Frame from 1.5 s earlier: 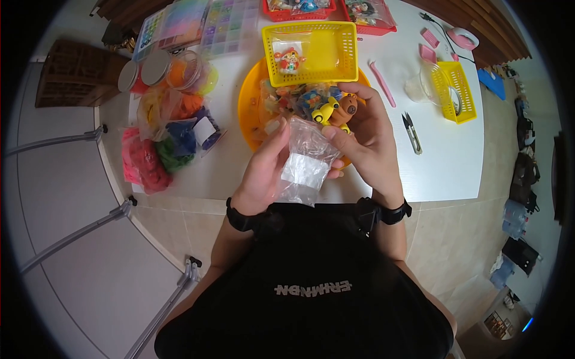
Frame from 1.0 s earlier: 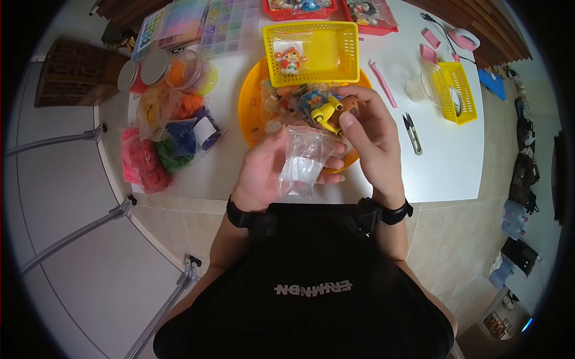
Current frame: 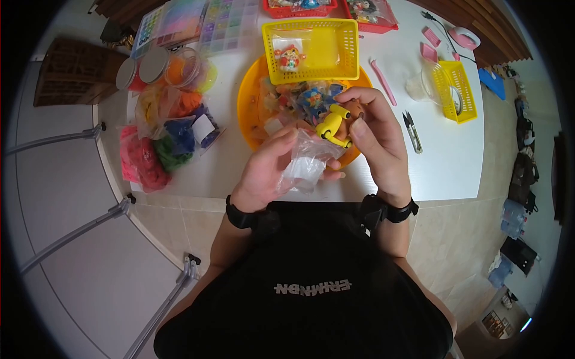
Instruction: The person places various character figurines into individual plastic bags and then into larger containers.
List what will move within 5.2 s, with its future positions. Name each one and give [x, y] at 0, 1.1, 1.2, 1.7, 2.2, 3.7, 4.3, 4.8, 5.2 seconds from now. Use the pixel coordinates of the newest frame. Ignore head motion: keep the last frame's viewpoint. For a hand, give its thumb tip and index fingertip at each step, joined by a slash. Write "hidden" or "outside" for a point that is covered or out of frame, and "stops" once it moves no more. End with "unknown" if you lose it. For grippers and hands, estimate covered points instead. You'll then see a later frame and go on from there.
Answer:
brown animal figurine on yellow scooter: [341, 122] [328, 131] [326, 132] [323, 142] [317, 145] [316, 151] [315, 165] [310, 180] [314, 180]
clear zip bag with white label: [306, 162] [309, 162] [309, 162] [308, 164] [306, 167] [319, 178] [313, 172] [312, 169] [316, 164]
left hand: [285, 130]/[322, 125] [293, 142]/[320, 125] [299, 143]/[317, 125] [306, 146]/[315, 126] [298, 135]/[316, 127] [296, 144]/[292, 136] [288, 142]/[286, 137] [302, 148]/[303, 146] [303, 141]/[304, 129]
right hand: [353, 121]/[341, 96] [333, 137]/[328, 116] [333, 138]/[326, 115] [329, 149]/[330, 125] [323, 146]/[325, 131] [337, 149]/[340, 144] [333, 144]/[335, 140] [329, 144]/[331, 140] [333, 131]/[334, 127]

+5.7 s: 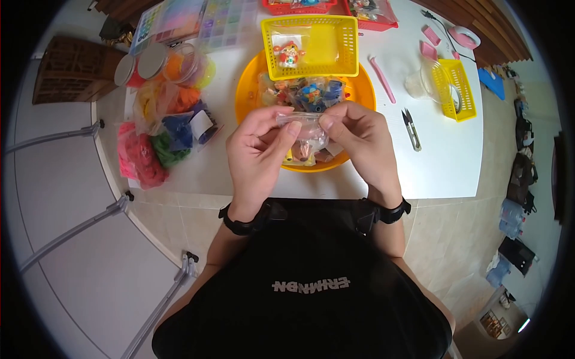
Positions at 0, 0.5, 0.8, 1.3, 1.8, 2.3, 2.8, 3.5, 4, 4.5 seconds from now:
brown animal figurine on yellow scooter: [303, 153] [303, 147] [299, 148] [303, 146] [304, 148] [300, 149] [296, 145] [314, 73] [310, 58] [308, 56]
clear zip bag with white label: [304, 138] [305, 134] [301, 134] [304, 133] [303, 138] [300, 139] [300, 134] [314, 55] [309, 48] [308, 47]
left hand: [295, 125]/[287, 108] [281, 121]/[286, 116] [276, 119]/[282, 116] [283, 120]/[284, 116] [294, 127]/[294, 120] [293, 127]/[293, 117] [288, 125]/[287, 117] [250, 111]/[256, 100] [241, 120]/[250, 111] [289, 117]/[278, 86]
right hand: [325, 120]/[321, 119] [329, 116]/[325, 114] [326, 116]/[323, 114] [326, 110]/[324, 108] [317, 122]/[309, 120] [314, 119]/[308, 124] [302, 141]/[303, 120] [333, 48]/[333, 51] [321, 42]/[327, 37] [327, 60]/[327, 48]

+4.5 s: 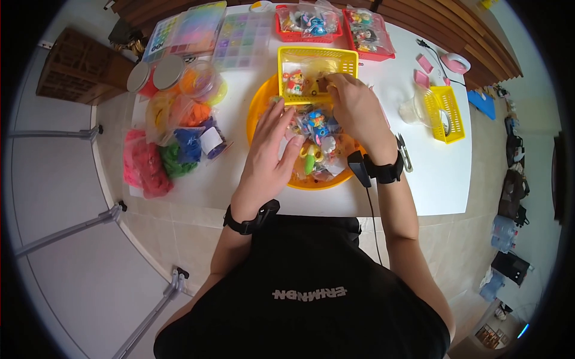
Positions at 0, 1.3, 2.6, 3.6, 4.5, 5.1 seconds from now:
blue Stitch figurine with pink hat: [316, 120] [316, 120] [297, 144] [318, 140] [318, 145] [320, 153]
clear zip bag with red seal line: [318, 123] [318, 123] [304, 134] [314, 127] [317, 136] [316, 142]
left hand: [299, 138]/[291, 110] [291, 128]/[294, 107] [308, 152]/[284, 137] [324, 158]/[320, 134] [321, 166]/[319, 141] [318, 172]/[317, 149]
right hand: [334, 89]/[334, 78] [343, 113]/[339, 96] [333, 128]/[334, 118] [335, 127]/[332, 127] [332, 139]/[329, 138] [334, 129]/[331, 120]

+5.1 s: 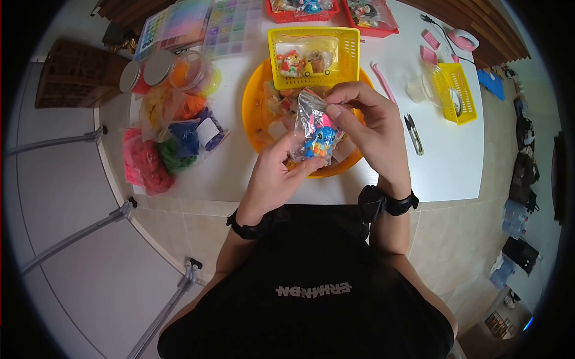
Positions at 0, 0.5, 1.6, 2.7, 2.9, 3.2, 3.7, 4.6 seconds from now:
blue Stitch figurine with pink hat: [320, 139] [319, 136] [321, 141] [371, 87] [350, 107] [324, 130] [312, 132] [320, 128]
clear zip bag with red seal line: [315, 127] [315, 125] [320, 136] [315, 127] [311, 135] [303, 142] stops
left hand: [319, 160]/[317, 135] [318, 156]/[316, 134] [310, 156]/[309, 133] [311, 156]/[311, 145] [309, 171]/[302, 162] [300, 154]/[282, 119] [323, 159]/[291, 103] [319, 153]/[294, 105]
right hand: [333, 112]/[329, 102] [335, 107]/[333, 102] [339, 130]/[342, 121] [392, 74]/[381, 68] [367, 89]/[358, 86] [334, 110]/[330, 107] [326, 132]/[322, 102] [331, 147]/[334, 103]

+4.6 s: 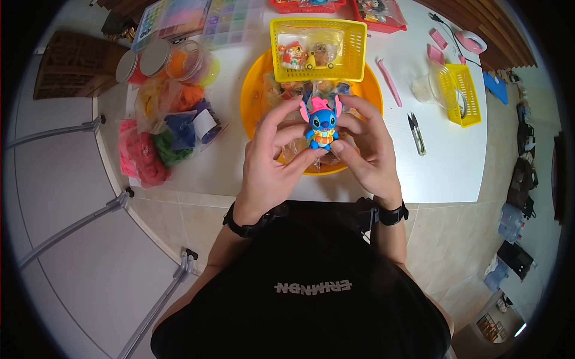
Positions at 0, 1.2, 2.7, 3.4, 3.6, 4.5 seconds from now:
blue Stitch figurine with pink hat: [322, 126] [321, 129] [322, 130] [326, 135] [319, 125] [329, 139]
left hand: [320, 150]/[295, 100] [317, 155]/[296, 101] [316, 157]/[299, 101] [331, 159]/[304, 107] [317, 151]/[300, 96] [343, 167]/[306, 128]
right hand: [333, 146]/[338, 99] [330, 147]/[337, 100] [330, 151]/[335, 98] [350, 150]/[335, 99] [353, 152]/[340, 99] [404, 132]/[324, 105]

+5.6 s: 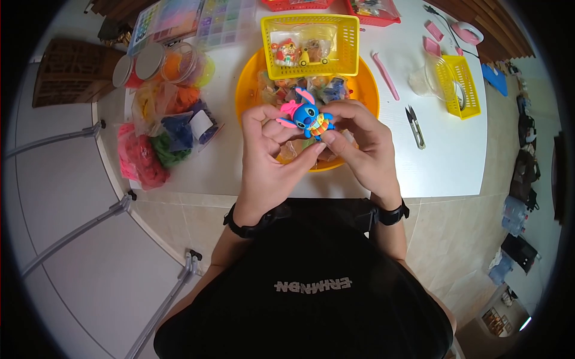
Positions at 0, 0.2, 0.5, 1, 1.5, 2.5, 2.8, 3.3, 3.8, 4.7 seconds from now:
blue Stitch figurine with pink hat: [309, 118] [317, 109] [310, 111] [304, 121] [306, 124] [317, 120] [319, 121] [320, 122] [312, 123] [356, 105]
clear zip bag with red seal line: [304, 148] [304, 148] [304, 148] [304, 148] [304, 148] [304, 148] [304, 148] [304, 148] [304, 148] [301, 124]
left hand: [319, 146]/[285, 110] [307, 139]/[286, 100] [301, 127]/[281, 89] [286, 116]/[297, 102] [286, 118]/[299, 105] [300, 132]/[299, 133] [307, 137]/[305, 137] [302, 133]/[301, 134] [294, 131]/[299, 130] [320, 123]/[270, 95]
right hand: [326, 135]/[324, 111] [331, 129]/[327, 107] [322, 134]/[325, 112] [325, 137]/[327, 129] [324, 136]/[323, 136] [328, 133]/[327, 137] [335, 129]/[334, 133] [331, 135]/[333, 140] [335, 132]/[330, 135] [359, 108]/[363, 86]

